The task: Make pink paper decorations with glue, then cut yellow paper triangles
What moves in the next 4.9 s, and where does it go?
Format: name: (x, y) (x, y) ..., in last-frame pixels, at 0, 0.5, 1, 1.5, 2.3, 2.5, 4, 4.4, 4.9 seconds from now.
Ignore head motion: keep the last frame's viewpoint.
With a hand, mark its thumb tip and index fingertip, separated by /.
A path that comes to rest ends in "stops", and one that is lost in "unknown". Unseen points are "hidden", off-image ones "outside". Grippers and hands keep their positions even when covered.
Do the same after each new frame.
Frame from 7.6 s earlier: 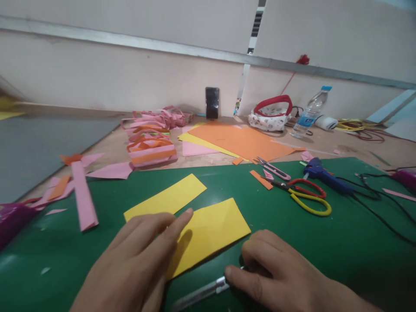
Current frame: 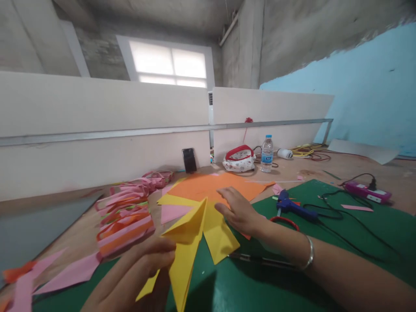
folded yellow paper triangle: (185, 247) (198, 248) (190, 258) (187, 260) (206, 263) (205, 262) (195, 251) stops
left hand: (165, 263)/(170, 262) (175, 261)/(183, 259) (191, 242)/(198, 244) (190, 241)/(197, 242) (212, 262)/(209, 292) (207, 259)/(206, 290) (192, 247)/(179, 224) (194, 258)/(190, 226) (189, 268)/(192, 232)
right hand: (214, 206)/(212, 199) (209, 238)/(204, 235) (203, 235)/(202, 238) (208, 225)/(208, 232) (208, 237)/(207, 237) (210, 234)/(209, 236) (204, 240)/(203, 238) stops

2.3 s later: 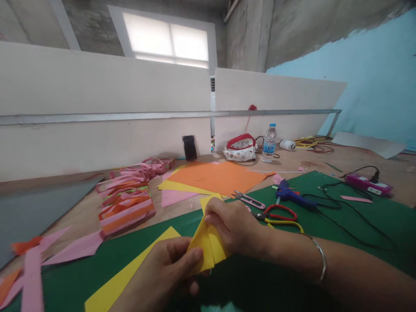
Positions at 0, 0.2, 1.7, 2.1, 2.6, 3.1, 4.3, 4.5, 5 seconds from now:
folded yellow paper triangle: (204, 244) (203, 243) (194, 233) (192, 234) (194, 234) (190, 240) (185, 264) (185, 273) (192, 227)
left hand: (211, 243)/(207, 270) (206, 241)/(204, 268) (191, 229)/(178, 208) (193, 239)/(189, 210) (188, 248)/(191, 216) (191, 233)/(193, 222) unknown
right hand: (207, 220)/(206, 221) (209, 218)/(208, 220) (203, 223)/(202, 222) (202, 225)/(200, 221) (203, 223)/(202, 222) (202, 225)/(200, 221) (201, 235)/(192, 226) (199, 243)/(202, 248) (206, 215)/(209, 218)

